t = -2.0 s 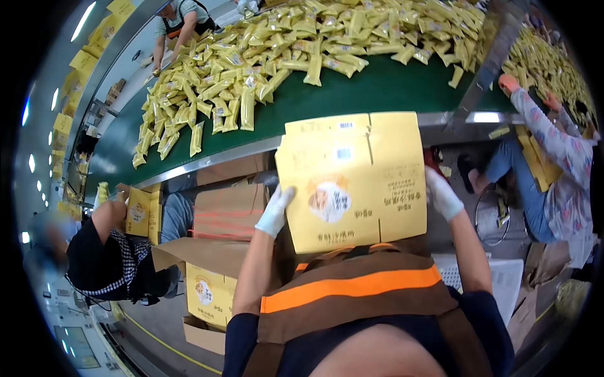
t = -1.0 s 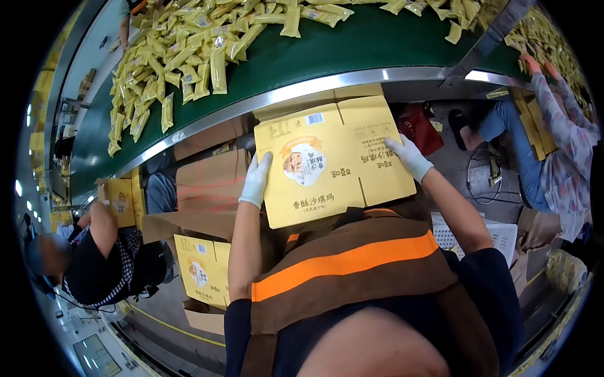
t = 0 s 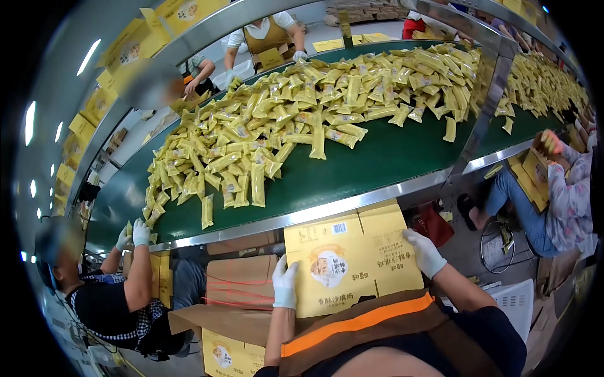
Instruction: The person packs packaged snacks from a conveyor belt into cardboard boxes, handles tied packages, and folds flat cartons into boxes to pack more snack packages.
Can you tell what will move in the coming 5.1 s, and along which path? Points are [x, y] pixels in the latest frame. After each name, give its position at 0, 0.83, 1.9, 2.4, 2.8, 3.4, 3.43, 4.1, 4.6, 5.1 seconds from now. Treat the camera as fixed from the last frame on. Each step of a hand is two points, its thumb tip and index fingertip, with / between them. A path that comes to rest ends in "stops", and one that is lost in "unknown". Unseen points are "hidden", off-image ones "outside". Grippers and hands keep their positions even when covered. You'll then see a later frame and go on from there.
stack of flat yellow cartons: [353, 259] [411, 263] stops
yellow cardboard carton: [353, 259] [340, 236] [352, 247] [346, 266] [333, 267] [330, 251] [327, 250] [347, 253] [345, 254] [340, 255]
left hand: [295, 264]/[291, 253] [282, 252]/[280, 234] [291, 293]/[320, 244] [338, 330]/[371, 299] [319, 263]/[309, 230] [276, 260]/[261, 242] [280, 255]/[264, 234] [321, 269]/[297, 236] [313, 253]/[291, 226] [247, 168]/[239, 164]
right hand: [407, 240]/[397, 233] [392, 214]/[400, 207] [355, 263]/[368, 251] [380, 272]/[364, 260] [401, 237]/[394, 227] [357, 297]/[350, 285] [354, 300]/[348, 288] [381, 229]/[376, 208] [369, 234]/[376, 209] [351, 111]/[366, 97]

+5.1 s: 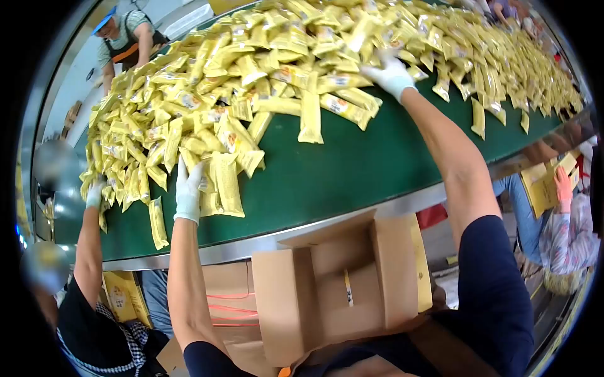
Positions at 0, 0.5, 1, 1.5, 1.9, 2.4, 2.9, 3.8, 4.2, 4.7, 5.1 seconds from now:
bunch of yellow snack packs: [219, 184] [273, 208] [280, 207] [268, 184] [266, 184] [275, 183] [285, 193] [246, 199] [244, 198] [283, 168] [305, 163]
bunch of yellow snack packs: hidden hidden [365, 122] [382, 124] [383, 123] [371, 153] [365, 117] [382, 114] [397, 145] stops
left hand: [200, 162]/[188, 152] [278, 202]/[256, 165] [270, 226]/[255, 190] [269, 198]/[257, 172] [269, 200]/[262, 172] [275, 195]/[265, 170] [279, 208]/[272, 183] [251, 214]/[232, 188] [253, 212]/[214, 177] [288, 184]/[266, 140] [322, 164]/[283, 128]
right hand: [359, 70]/[377, 52] [359, 125]/[356, 100] [383, 142]/[358, 120] [414, 130]/[411, 114] [411, 124]/[420, 116] [381, 169]/[384, 140] [360, 123]/[367, 106] [377, 126]/[376, 105] [405, 168]/[404, 132] stops

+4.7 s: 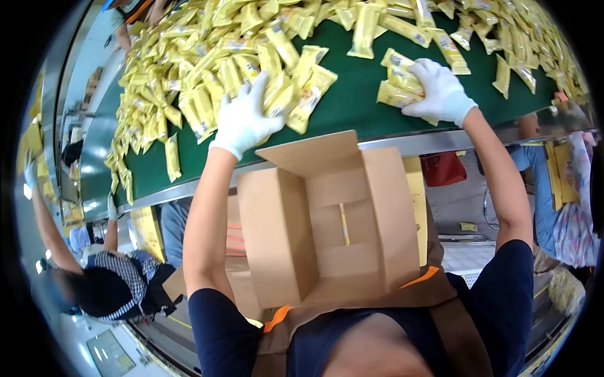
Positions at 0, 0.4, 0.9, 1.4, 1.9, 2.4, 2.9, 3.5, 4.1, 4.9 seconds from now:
bunch of yellow snack packs: [278, 99] [293, 93] [285, 114] [244, 143] [178, 168] [313, 194] [358, 194] [344, 189] stops
bunch of yellow snack packs: [404, 85] [403, 85] [412, 80] [410, 92] [391, 101] [329, 249] [348, 251] [343, 244] [351, 240] [351, 240]
bunch of yellow snack packs: hidden hidden hidden hidden hidden hidden hidden hidden [251, 89] [297, 107]
left hand: [282, 113]/[262, 74] [304, 92]/[277, 62] [289, 139]/[274, 88] [250, 163]/[221, 123] [132, 194]/[155, 145] [300, 255]/[302, 169] [347, 215]/[366, 176] [266, 138]/[247, 102] [259, 110]/[239, 86] [285, 129]/[288, 93]
right hand: [408, 107]/[411, 69] [409, 105]/[411, 71] [419, 107]/[425, 67] [412, 116]/[408, 63] [383, 221]/[340, 102] [346, 271]/[319, 234] [358, 271]/[344, 257] [354, 259]/[350, 255] [292, 87]/[275, 67] [400, 107]/[408, 81]

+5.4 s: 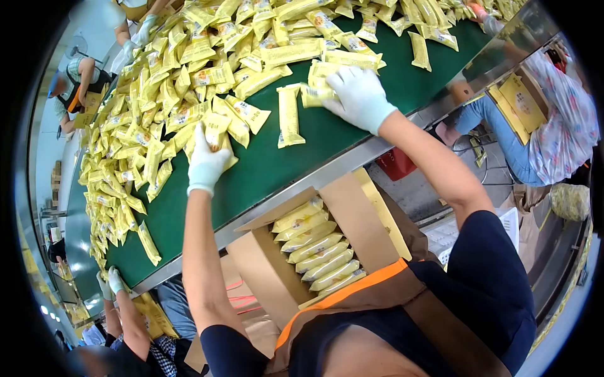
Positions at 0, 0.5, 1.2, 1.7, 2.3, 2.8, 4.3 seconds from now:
bunch of yellow snack packs: [217, 137] [218, 162] [222, 177] [218, 170] [212, 158] [274, 154] [252, 263]
bunch of yellow snack packs: [326, 90] [339, 67] [335, 108] [350, 53] [353, 95] [350, 94] [323, 278]
left hand: [226, 146]/[201, 124] [224, 174]/[205, 151] [219, 188]/[211, 170] [227, 190]/[201, 156] [225, 161]/[199, 131] [284, 181]/[264, 124] [246, 296]/[237, 218]
right hand: [327, 101]/[333, 82] [333, 74]/[341, 63] [348, 132]/[345, 100] [339, 59]/[342, 48] [359, 112]/[356, 73] [357, 114]/[356, 75] [323, 273]/[306, 264]

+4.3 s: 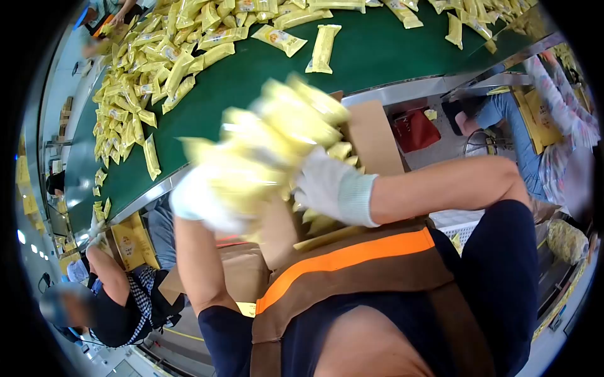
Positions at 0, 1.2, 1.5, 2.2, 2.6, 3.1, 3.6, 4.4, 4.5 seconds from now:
bunch of yellow snack packs: [264, 146] [320, 148] [320, 148] [320, 148] [320, 148] hidden hidden hidden hidden
bunch of yellow snack packs: [279, 40] [279, 48] [256, 71] [283, 62] [213, 89] [331, 153] hidden hidden hidden
bunch of yellow snack packs: hidden [322, 57] [324, 74] [345, 26] [358, 42] [324, 217] hidden hidden hidden
left hand: [250, 170]/[262, 98] [266, 59]/[284, 39] [248, 93]/[248, 70] [271, 85]/[267, 61] [226, 104]/[215, 85] [304, 164]/[320, 128] [325, 180]/[316, 142] [267, 179]/[253, 165] [267, 179]/[253, 164]
right hand: [327, 197]/[311, 185] [284, 36]/[284, 18] [353, 67]/[325, 63] [345, 30]/[353, 1] [368, 63]/[350, 41] [342, 228]/[316, 204] [363, 176]/[354, 170] unknown

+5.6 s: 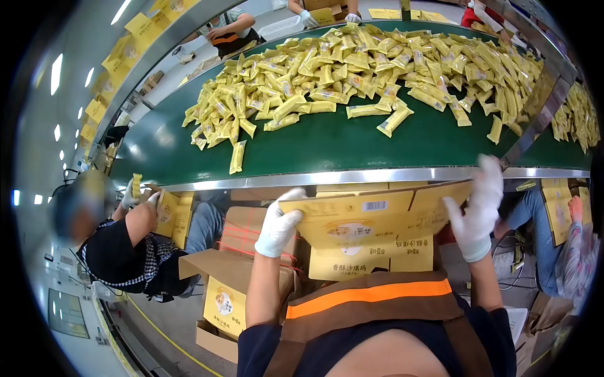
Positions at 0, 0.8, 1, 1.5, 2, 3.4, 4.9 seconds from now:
yellow cardboard carton: [376, 219] [385, 227] [392, 230] [382, 230] [378, 215] [365, 225] [358, 220]
left hand: [300, 211]/[303, 189] [331, 216]/[356, 187] [335, 238]/[351, 223] [384, 192]/[383, 185] [328, 226]/[329, 211] [339, 224]/[331, 196] [300, 141]/[283, 125]
right hand: [453, 197]/[470, 164] [399, 228]/[395, 223] [402, 208]/[395, 183] [447, 174]/[440, 167] [420, 222]/[406, 192] [381, 237]/[394, 219] [350, 73]/[359, 61]

